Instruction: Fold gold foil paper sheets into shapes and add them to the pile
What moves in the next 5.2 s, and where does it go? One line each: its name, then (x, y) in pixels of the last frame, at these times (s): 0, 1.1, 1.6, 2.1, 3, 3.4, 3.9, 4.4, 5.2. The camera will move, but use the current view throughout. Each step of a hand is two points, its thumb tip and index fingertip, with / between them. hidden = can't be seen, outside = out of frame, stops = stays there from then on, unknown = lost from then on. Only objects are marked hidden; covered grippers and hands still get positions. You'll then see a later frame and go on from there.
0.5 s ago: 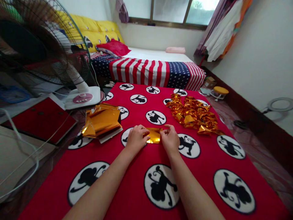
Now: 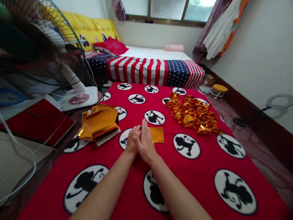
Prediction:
left hand: (144, 131)/(146, 133) (175, 141)/(170, 127) (151, 136)/(151, 126) (144, 137)/(150, 128) (177, 144)/(173, 129) (154, 141)/(153, 129) (148, 139)/(147, 128) (147, 138)/(146, 128) (147, 137)/(143, 124)
right hand: (133, 135)/(142, 121) (153, 144)/(153, 130) (151, 143)/(156, 128) (128, 139)/(139, 124) (157, 142)/(154, 130) (156, 141)/(159, 129) (156, 141)/(159, 129) (155, 141)/(159, 129) (160, 135)/(168, 125)

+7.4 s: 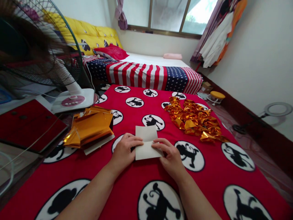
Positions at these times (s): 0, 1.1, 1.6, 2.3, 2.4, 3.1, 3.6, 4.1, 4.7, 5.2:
left hand: (137, 147)/(145, 145) (142, 149)/(141, 152) (140, 147)/(138, 148) (137, 144)/(135, 148) stops
right hand: (164, 157)/(151, 148) (155, 150)/(153, 152) (157, 146)/(158, 150) (160, 146)/(159, 149) stops

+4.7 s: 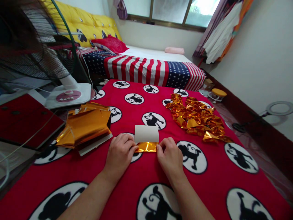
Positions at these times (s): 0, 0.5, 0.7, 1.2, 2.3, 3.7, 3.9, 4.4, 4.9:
left hand: (136, 145)/(135, 148) (136, 144)/(134, 148) (136, 144)/(133, 148) (136, 144)/(139, 146) (141, 149)/(138, 146) (137, 150)/(138, 145) (137, 150)/(139, 146) (136, 149)/(136, 145) (140, 141)/(135, 129)
right hand: (160, 145)/(161, 149) (160, 145)/(161, 149) (161, 145)/(161, 150) (160, 145)/(156, 145) (152, 149)/(156, 145) (155, 149)/(156, 145) (160, 150)/(156, 145) (155, 141)/(159, 138) (155, 142)/(158, 146)

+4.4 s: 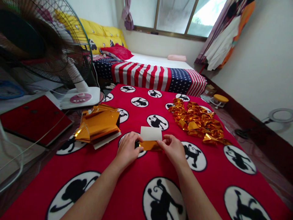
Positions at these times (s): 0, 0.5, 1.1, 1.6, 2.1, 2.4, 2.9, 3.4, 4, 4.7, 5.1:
left hand: (141, 147)/(142, 143) (146, 139)/(141, 129) (149, 137)/(147, 138) (149, 136)/(147, 138) (143, 138)/(140, 144) (143, 139)/(140, 143) (145, 140)/(146, 142) (145, 143)/(147, 143) (146, 144)/(147, 142) (138, 143)/(146, 142) (145, 142)/(146, 141)
right hand: (159, 140)/(162, 138) (159, 139)/(162, 144) (159, 138)/(163, 146) (159, 138)/(163, 146) (157, 141)/(159, 148) (157, 141)/(159, 147) (156, 142)/(153, 145) (150, 144)/(153, 145) (160, 149)/(155, 145) (160, 147)/(155, 145) (151, 144)/(155, 145)

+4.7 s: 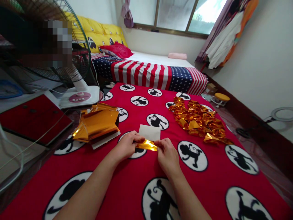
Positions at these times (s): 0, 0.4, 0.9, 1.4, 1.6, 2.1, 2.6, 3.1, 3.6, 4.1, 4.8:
left hand: (137, 143)/(146, 142) (145, 141)/(146, 140) (143, 142)/(145, 143) (143, 141)/(146, 141) (143, 142)/(146, 140) (171, 174)/(171, 147) (157, 160)/(153, 140) (142, 142)/(146, 137) (142, 145)/(147, 147) (143, 146)/(146, 147) (140, 141)/(138, 132)
right hand: (160, 147)/(154, 144) (151, 143)/(155, 145) (141, 149)/(147, 132) (129, 165)/(146, 141) (142, 166)/(154, 144) (153, 165)/(152, 148) (151, 164)/(155, 145) (147, 163)/(156, 144) (124, 165)/(139, 139) (148, 165)/(158, 144) (149, 163)/(157, 143)

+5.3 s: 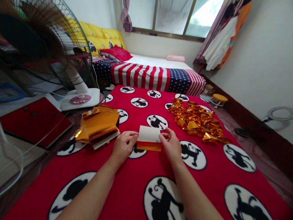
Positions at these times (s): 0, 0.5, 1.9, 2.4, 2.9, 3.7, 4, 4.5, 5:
gold foil paper sheet: (149, 138) (152, 135) (146, 135) (148, 146) (148, 148) (146, 148) (146, 147) (146, 146) (147, 143)
left hand: (137, 136)/(141, 141) (138, 136)/(142, 143) (141, 140)/(141, 138) (140, 135)/(139, 136) (139, 136)/(134, 129) (145, 145)/(146, 138) (146, 144)/(147, 140) (143, 141)/(144, 140) (143, 141)/(144, 140)
right hand: (161, 134)/(165, 128) (162, 136)/(166, 129) (158, 141)/(158, 131) (155, 140)/(160, 132) (156, 140)/(159, 135) (150, 145)/(151, 140) (151, 144)/(151, 141) (153, 143)/(151, 141) (155, 142)/(157, 141)

